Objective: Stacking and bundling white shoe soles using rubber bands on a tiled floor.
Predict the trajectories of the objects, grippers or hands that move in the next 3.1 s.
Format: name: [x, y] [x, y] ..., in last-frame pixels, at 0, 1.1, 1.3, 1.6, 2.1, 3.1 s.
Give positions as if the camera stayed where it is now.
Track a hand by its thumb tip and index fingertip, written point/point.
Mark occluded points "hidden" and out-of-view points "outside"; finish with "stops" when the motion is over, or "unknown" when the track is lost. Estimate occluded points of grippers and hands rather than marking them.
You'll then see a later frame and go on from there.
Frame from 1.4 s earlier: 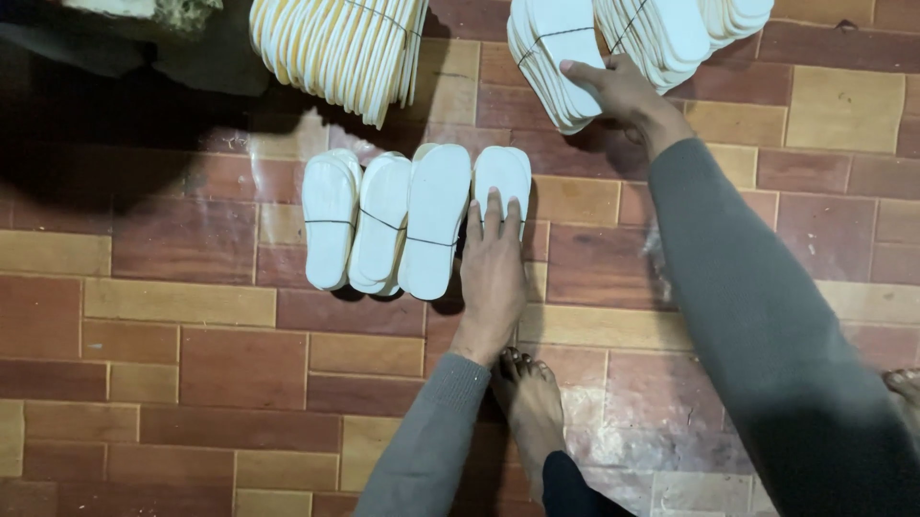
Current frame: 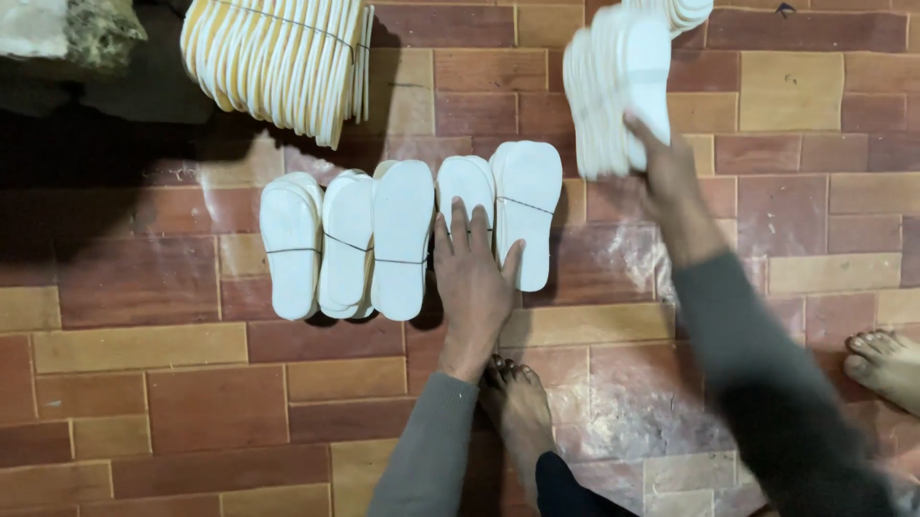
banded bundle of white soles: [621, 89] [587, 210] stops
banded bundle of white soles: [687, 13] outside [683, 10] [644, 197] [633, 201] [633, 201]
left hand: [523, 239]/[479, 208] [528, 230]/[488, 198] [527, 233]/[487, 198] [530, 235]/[486, 204] [492, 342]/[477, 314] [384, 411]/[359, 331]
right hand: [613, 117]/[624, 116] outside [696, 23]/[695, 34] [643, 211]/[659, 219] [605, 316]/[638, 276] [579, 333]/[625, 267]

